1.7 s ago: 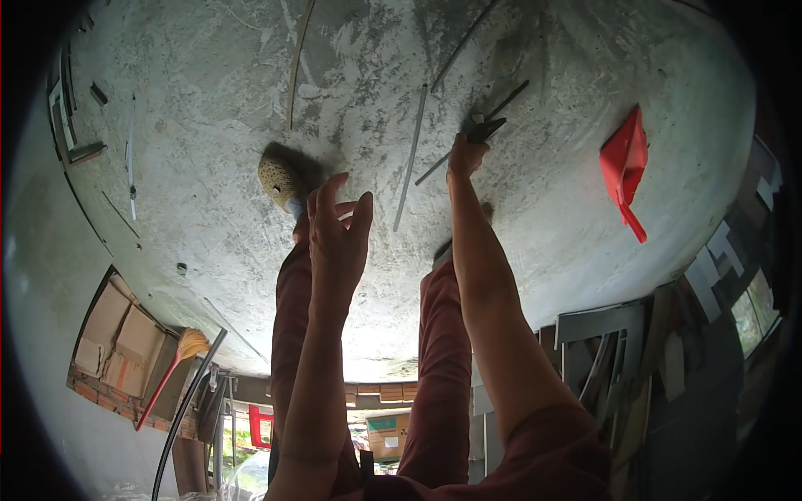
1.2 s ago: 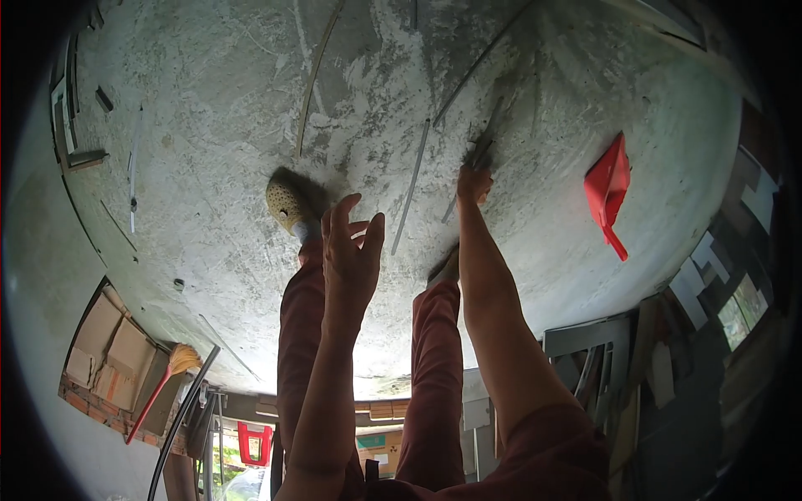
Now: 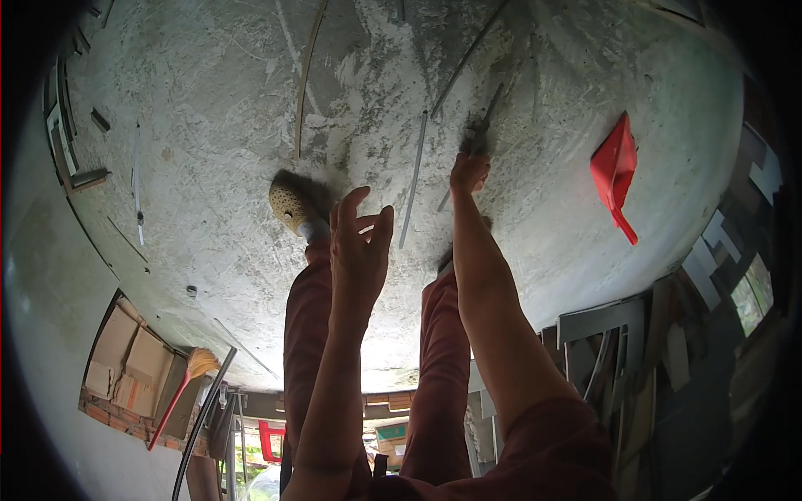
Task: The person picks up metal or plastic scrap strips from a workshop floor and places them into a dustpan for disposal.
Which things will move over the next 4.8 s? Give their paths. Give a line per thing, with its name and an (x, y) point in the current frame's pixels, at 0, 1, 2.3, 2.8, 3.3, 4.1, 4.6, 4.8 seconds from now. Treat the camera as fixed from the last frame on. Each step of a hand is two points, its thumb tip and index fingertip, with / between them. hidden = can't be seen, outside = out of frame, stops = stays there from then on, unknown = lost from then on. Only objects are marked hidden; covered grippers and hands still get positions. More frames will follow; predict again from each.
bundle of thin scrap strips: (474, 145) (421, 176) (536, 90) (503, 75) (241, 213) (198, 204) (195, 188) (192, 184)
narrow gray strip: (415, 178) (417, 160) hidden hidden hidden hidden hidden hidden
long dark strip: (466, 58) (466, 58) (545, 57) hidden hidden hidden hidden hidden
long tan strip: (306, 73) (306, 73) (306, 73) (306, 73) (306, 73) (400, 21) hidden hidden
left hand: (388, 212)/(365, 190) (390, 211)/(368, 190) (403, 205)/(381, 185) (396, 196)/(369, 176) (237, 194)/(258, 191) (197, 187)/(211, 191) (197, 170)/(213, 166) (194, 166)/(209, 164)
right hand: (463, 153)/(480, 160) (410, 185)/(424, 186) (533, 99)/(546, 104) (492, 86)/(505, 85) (273, 182)/(269, 163) outside outside outside

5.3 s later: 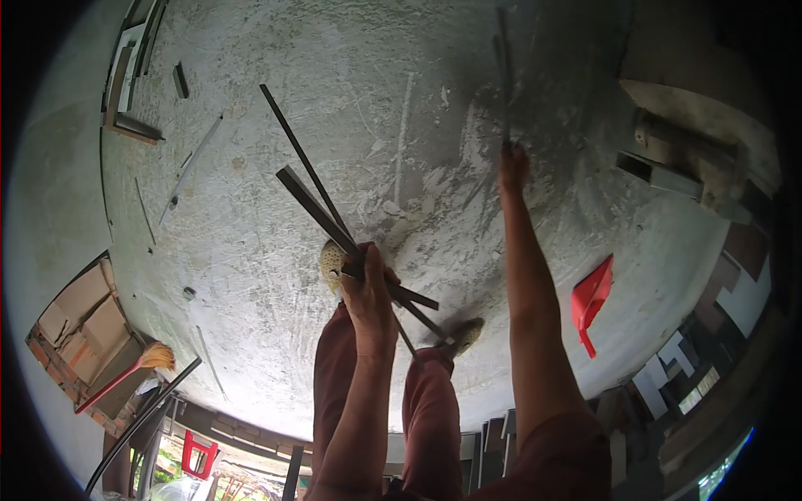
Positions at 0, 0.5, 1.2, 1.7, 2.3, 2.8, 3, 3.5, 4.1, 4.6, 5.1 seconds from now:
bundle of thin scrap strips: (360, 261) (356, 312) (277, 448) (116, 437) hidden (51, 322) (52, 311) (70, 281) (84, 291) (101, 312) (109, 325)
long tan strip: hidden (469, 310) (381, 454) hidden hidden hidden hidden hidden hidden hidden hidden
long gray strip: (188, 167) (188, 167) (188, 167) (188, 167) (188, 167) (188, 167) (188, 167) (188, 167) (188, 167) (180, 174) (180, 199)
short gray scrap piece: (180, 81) (180, 81) (180, 81) (180, 81) (180, 81) (180, 81) (180, 81) (180, 81) (172, 161) (175, 172) (174, 202)
left hand: (372, 249)/(381, 251) (377, 320)/(379, 299) (268, 458)/(292, 450) (105, 464)/(114, 432) unknown
right hand: (504, 143)/(506, 151) (451, 334)/(453, 326) (377, 478)/(378, 460) (155, 469)/(144, 451) (25, 238)/(30, 190) (81, 94)/(93, 74) (94, 123)/(103, 101) (149, 100)/(145, 98) (156, 163)/(150, 162) (161, 181)/(157, 179) (158, 205)/(156, 205)

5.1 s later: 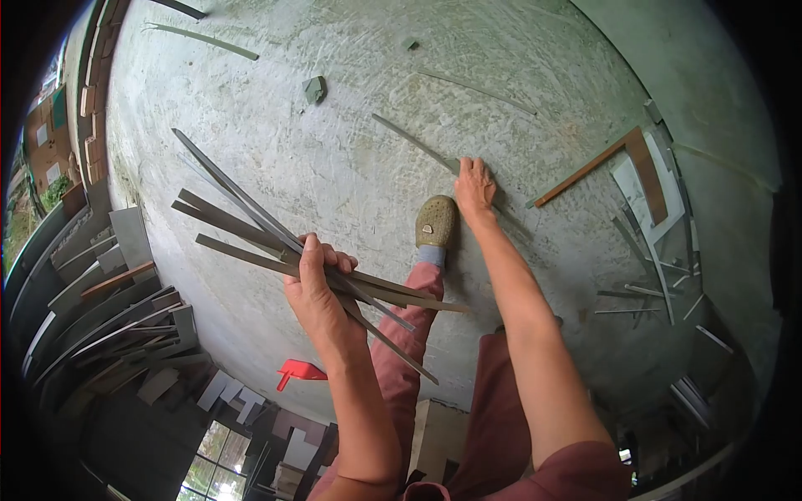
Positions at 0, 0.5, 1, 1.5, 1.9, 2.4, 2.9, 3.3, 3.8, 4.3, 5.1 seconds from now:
bundle of thin scrap strips: (311, 267) (330, 255) (488, 235) (545, 252) (593, 276) (629, 319) (632, 315) (640, 310) (631, 305) (616, 300) (595, 298)
brown L-shaped offcut: (633, 139) (633, 139) (633, 139) (633, 139) (631, 147) (657, 296) (672, 282) (676, 281) (671, 275) (659, 271) (641, 270)
white panel with long thin arm: (649, 185) (649, 185) (649, 185) (649, 185) (649, 185) (649, 185) (649, 185) (649, 185) (642, 207) (620, 184) (565, 161)
long gray strip: (454, 168) (494, 113) (461, 179) hidden hidden hidden hidden hidden hidden hidden hidden
short gray scrap piece: (456, 167) (468, 181) (487, 206) hidden hidden hidden hidden hidden hidden hidden hidden
left hand: (310, 236)/(315, 240) (325, 227)/(332, 243) (516, 234)/(488, 223) (566, 248)/(538, 237) (615, 280)/(583, 257) (644, 326)/(624, 292) (645, 315)/(631, 293) (652, 310)/(638, 289) (647, 302)/(627, 286) (634, 296)/(613, 277) (613, 292)/(594, 275)
right hand: (467, 169)/(469, 164) (507, 106)/(509, 99) (516, 229)/(523, 206) (601, 207)/(593, 186) (592, 181)/(600, 181) (594, 337)/(599, 310) (607, 296)/(618, 279) (655, 265)/(662, 256) (619, 287)/(626, 281) (607, 276)/(607, 265) (541, 260)/(551, 244)

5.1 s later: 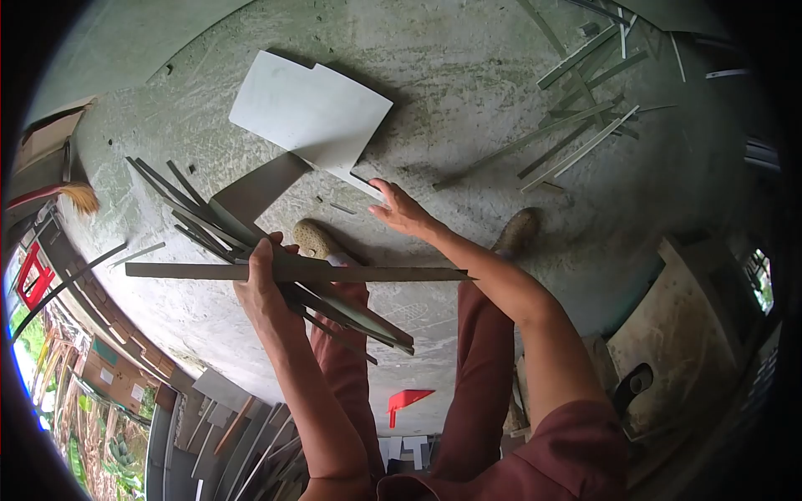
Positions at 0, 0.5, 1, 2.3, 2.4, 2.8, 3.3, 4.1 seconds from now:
bundle of thin scrap strips: (266, 261) (271, 264) (307, 251) (268, 235) (272, 237) (284, 237) (302, 239) (313, 248)
brown L-shaped offcut: (254, 193) (285, 180) (346, 159) (283, 106) (287, 106) (304, 111) (336, 121) (356, 142)
bunch of long green and white strips: (574, 123) (574, 123) (578, 114) (566, 77) (566, 77) (569, 73) (563, 101) (547, 119)
left hand: (261, 242)/(266, 235) (265, 244)/(270, 235) (298, 228)/(298, 221) (252, 211)/(264, 211) (253, 212)/(266, 211) (266, 214)/(275, 212) (288, 215)/(289, 211) (302, 225)/(303, 220)
right hand: (374, 206)/(374, 181) (468, 150)/(486, 139) (557, 144)/(560, 156) outside (532, 4)/outside (569, 60)/(572, 51) (566, 118)/(579, 79) (560, 137)/(565, 118)

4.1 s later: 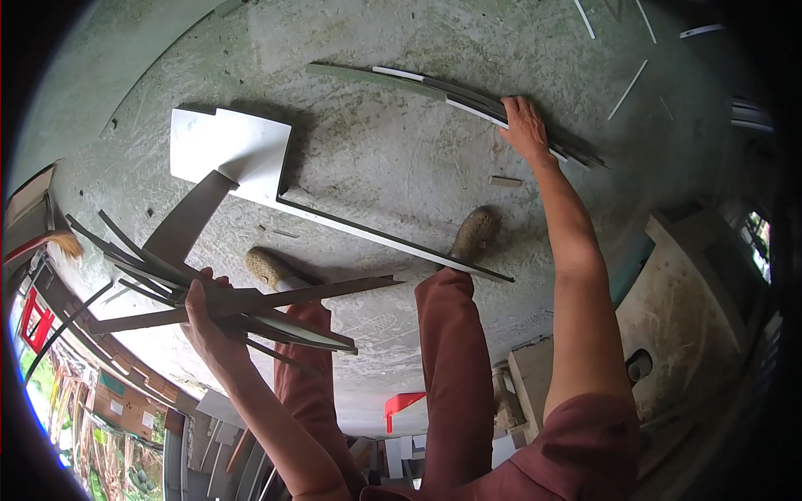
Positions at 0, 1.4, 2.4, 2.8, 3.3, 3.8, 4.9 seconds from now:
bundle of thin scrap strips: (211, 301) (172, 342) (167, 407) (161, 402) (161, 408) (143, 420) outside
brown L-shaped offcut: (188, 218) (178, 281) (127, 320) (121, 325) (121, 331) (100, 368) outside
white panel with long thin arm: (232, 153) (232, 153) (232, 153) (232, 153) (231, 127) (196, 156) (180, 500)
bunch of long green and white strips: (482, 106) (138, 312) hidden hidden hidden hidden hidden
short green strip: hidden (207, 308) (258, 238) (280, 178) (278, 150) hidden hidden
left hand: (193, 284)/(204, 273) (193, 349)/(195, 329) (154, 421)/(143, 376) (148, 416)/(139, 373) (148, 419)/(138, 379) (136, 428)/(127, 394) outside
right hand: (505, 124)/(507, 102) (170, 382)/(172, 320) (266, 239)/(263, 234) (272, 211)/(276, 197) (258, 191)/(277, 169) (242, 223)/(264, 205) outside

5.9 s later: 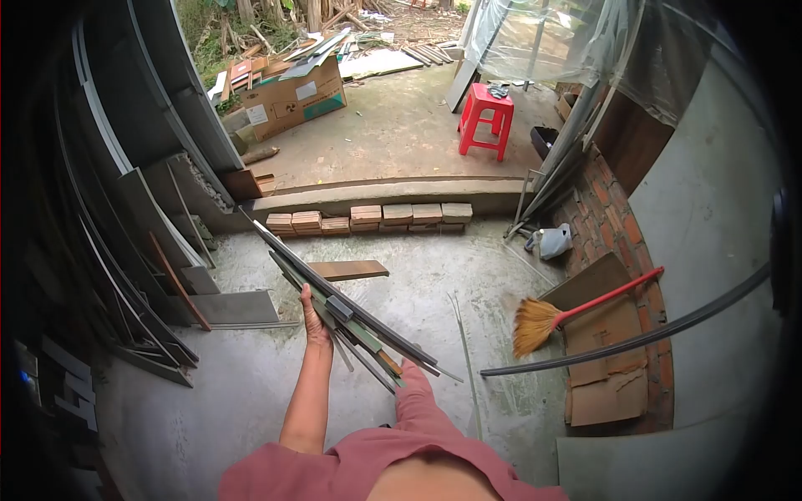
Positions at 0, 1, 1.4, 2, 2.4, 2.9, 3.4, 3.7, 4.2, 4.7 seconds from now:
bundle of thin scrap strips: (338, 307) (369, 51) (387, 33) outside (398, 0) outside outside outside outside outside
brown L-shaped offcut: (347, 271) (375, 44) (392, 29) outside outside outside outside outside outside outside
white panel with long thin arm: hidden hidden hidden (437, 43) (427, 32) (417, 21) (415, 28) (410, 21) (396, 12) (373, 8)
left hand: (305, 285)/(323, 284) (355, 43)/(364, 48) (378, 26)/(385, 31) outside outside outside outside outside outside outside
right hand: (475, 423)/(473, 433) (402, 110)/(403, 120) (396, 62)/(398, 68) (414, 26)/(415, 30) (405, 15)/(406, 18) (410, 14)/(410, 16) (416, 21)/(418, 21) (411, 13)/(413, 14) (397, 4)/(399, 4) (377, 1)/(380, 2)

